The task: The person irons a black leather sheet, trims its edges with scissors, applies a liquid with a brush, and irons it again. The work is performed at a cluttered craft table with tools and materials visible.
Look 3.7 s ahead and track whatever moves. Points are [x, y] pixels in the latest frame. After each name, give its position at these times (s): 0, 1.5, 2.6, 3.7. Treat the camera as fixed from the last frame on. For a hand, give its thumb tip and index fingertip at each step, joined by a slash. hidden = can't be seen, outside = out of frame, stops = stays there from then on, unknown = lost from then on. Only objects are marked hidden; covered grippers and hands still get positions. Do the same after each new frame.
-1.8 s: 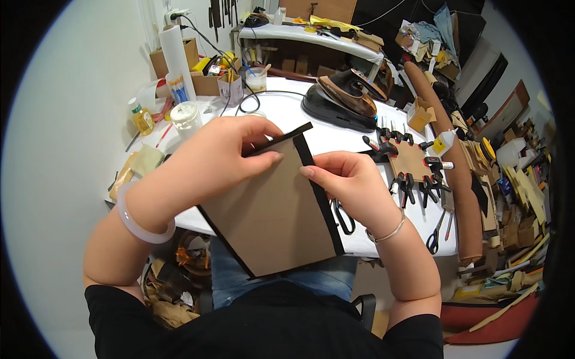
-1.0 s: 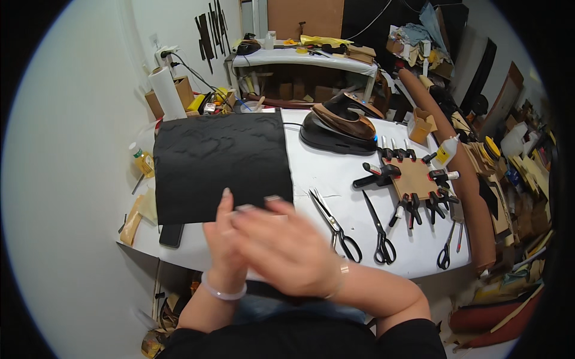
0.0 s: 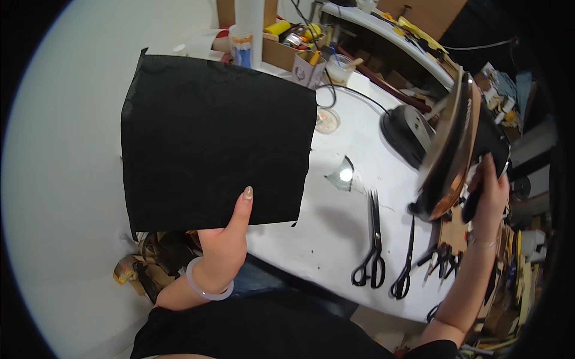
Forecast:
black leather sheet with tan backing: [218, 144] [225, 212] [267, 222] [123, 215]
black and copper iron: [460, 145] [403, 279] [400, 274] [395, 271]
left hand: [247, 199]/[233, 174] [243, 280]/[229, 249] [236, 268]/[236, 223] [203, 254]/[202, 231]
right hand: [488, 157]/[483, 168] [430, 306]/[412, 301] [431, 298]/[408, 296] [418, 290]/[402, 294]

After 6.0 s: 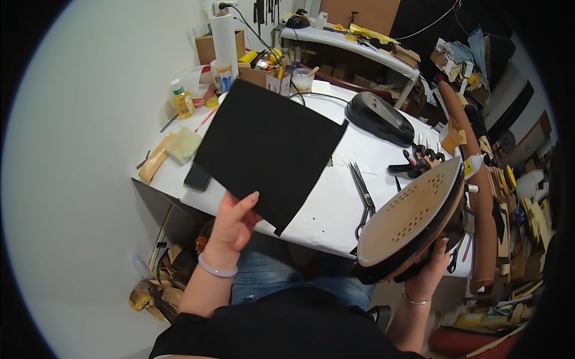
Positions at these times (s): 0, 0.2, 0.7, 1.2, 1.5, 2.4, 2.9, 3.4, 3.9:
black leather sheet with tan backing: [268, 153] [251, 152] [273, 159] [294, 167] [289, 173] [290, 186] [276, 183] [287, 194] [301, 204]
black and copper iron: [413, 223] [407, 225] [378, 228] [378, 228] [374, 230] [391, 226] [388, 222] [397, 223] [395, 219]
left hand: [253, 191]/[254, 173] [253, 184]/[255, 172] [304, 234]/[303, 225] [293, 225]/[298, 203] [261, 210]/[262, 186] [279, 227]/[271, 200] [269, 228]/[258, 202] [273, 235]/[265, 208] [275, 228]/[277, 207]
right hand: [447, 236]/[430, 240] [440, 240]/[423, 244] [408, 249]/[399, 249] [408, 245]/[397, 251] [403, 242]/[393, 248] [425, 242]/[409, 244] [422, 237]/[404, 239] [429, 241]/[409, 234] [423, 237]/[402, 230]

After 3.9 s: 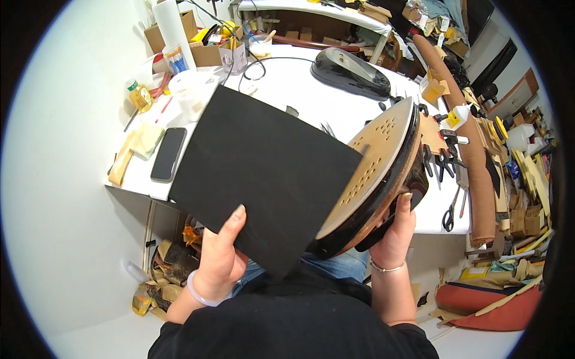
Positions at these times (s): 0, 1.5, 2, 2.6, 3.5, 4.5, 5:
black leather sheet with tan backing: [262, 178] [177, 148] [182, 145] [215, 150] [204, 150] [201, 164] [201, 166]
black and copper iron: [376, 180] [352, 45] [357, 60] [363, 59] stops
large tailor scissors with shiny blades: [345, 160] [345, 160] [345, 160] [346, 162] [344, 197] [312, 238] [310, 242]
left hand: [236, 210]/[237, 185] [178, 183]/[170, 171] [178, 173]/[163, 165] [209, 184]/[195, 169] [190, 188]/[187, 174] [175, 206]/[170, 185] [173, 207]/[167, 187]
right hand: [412, 198]/[386, 191] [355, 36]/[360, 23] [362, 51]/[368, 43] [353, 192]/[358, 177] [356, 226]/[354, 234] [343, 272]/[340, 266] [345, 272]/[340, 269]

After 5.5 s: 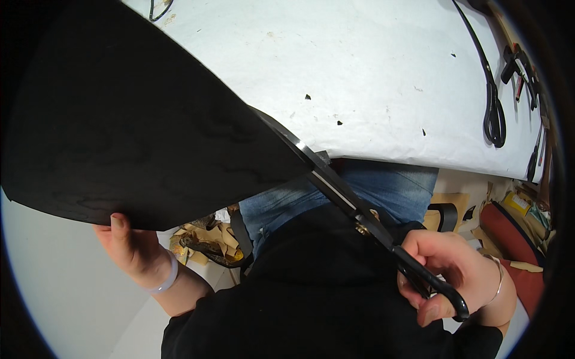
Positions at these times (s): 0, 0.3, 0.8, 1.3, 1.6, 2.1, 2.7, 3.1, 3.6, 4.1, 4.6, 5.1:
black leather sheet with tan backing: [130, 121] [126, 124] [117, 141] [90, 141] [87, 150] [119, 106] [84, 159] [64, 200] [71, 220] [71, 221] [70, 233] [75, 251]
large tailor scissors with shiny blades: [361, 220] [358, 220] [355, 226] [373, 215] [376, 204] [406, 80] [425, 85] stops
small black leather scrap: hidden hidden hidden hidden hidden outside [377, 47] [409, 37] [386, 44] [385, 16] [300, 31] [152, 204]
left hand: [111, 216]/[102, 180] [108, 218]/[98, 183] [105, 226]/[98, 188] [88, 215]/[85, 180] [89, 214]/[90, 177] [100, 174]/[113, 145] [86, 204]/[92, 178] [79, 230]/[79, 220] [82, 244]/[81, 233] [89, 249]/[86, 238] [83, 258]/[81, 242] [90, 277]/[85, 254]
right hand: [420, 326]/[410, 277] [416, 330]/[410, 278] [411, 339]/[409, 284] [424, 323]/[412, 283] [416, 322]/[413, 274] [385, 230]/[431, 166] [445, 157]/[468, 121] [418, 49]/[420, 45] [390, 46]/[401, 46] [390, 8]/[387, 16] [307, 20]/[315, 71] [159, 195]/[156, 187]

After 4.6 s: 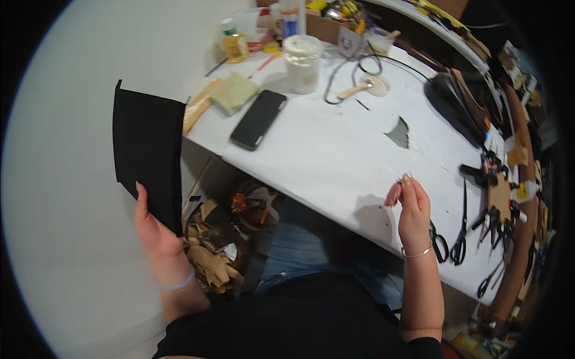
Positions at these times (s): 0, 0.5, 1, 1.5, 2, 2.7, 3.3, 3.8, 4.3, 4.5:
black leather sheet with tan backing: [150, 153] [131, 168] [126, 172] [262, 141] [326, 153] [380, 140] [383, 214] [350, 184] [358, 220] [349, 228]
large tailor scissors with shiny blades: [434, 235] [434, 235] [434, 235] [434, 235] [435, 201] [442, 180] stops
long all-black scissors: [463, 226] [463, 226] [463, 226] [463, 226] [463, 226] [463, 226] [463, 226] [455, 229] [445, 203] [406, 197]
small black leather scrap: [400, 180] [247, 204] hidden hidden hidden hidden hidden hidden hidden hidden
left hand: [139, 182]/[152, 170] [123, 200]/[135, 180] [123, 206]/[134, 189] [230, 175]/[253, 160] [293, 189]/[309, 171] [388, 207]/[392, 194] [342, 214]/[344, 187] [298, 164]/[313, 150] [315, 179]/[345, 175] [314, 185]/[349, 182]
right hand: [405, 178]/[395, 198] [264, 203]/[261, 196] [250, 206]/[256, 204] [448, 241]/[449, 240] [429, 231]/[443, 220] [419, 208]/[418, 205] [460, 227]/[452, 221] [450, 255]/[456, 253] [412, 266]/[424, 238] [388, 271]/[400, 217]

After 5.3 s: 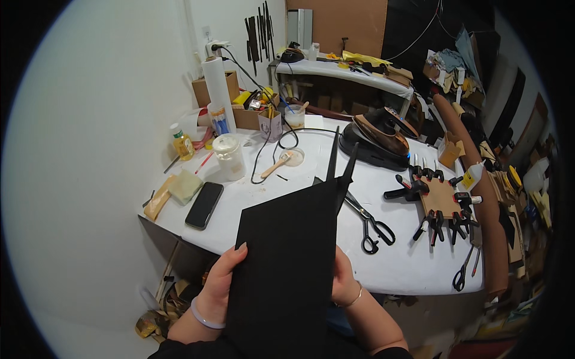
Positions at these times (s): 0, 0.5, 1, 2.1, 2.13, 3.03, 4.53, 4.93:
black leather sheet with tan backing: [286, 269] [292, 272] hidden [231, 197] [236, 203] [230, 210] [230, 218] [226, 218]
long all-black scissors: [334, 202] [348, 196] [349, 196] [402, 213] [402, 216] [326, 285] [322, 296] [322, 297]
right hand: [302, 295]/[307, 257] [297, 292]/[304, 261] [296, 293]/[302, 263] [374, 259]/[374, 243] [378, 261]/[377, 245] [348, 316]/[340, 318] [347, 330]/[346, 324] [349, 332]/[347, 326]

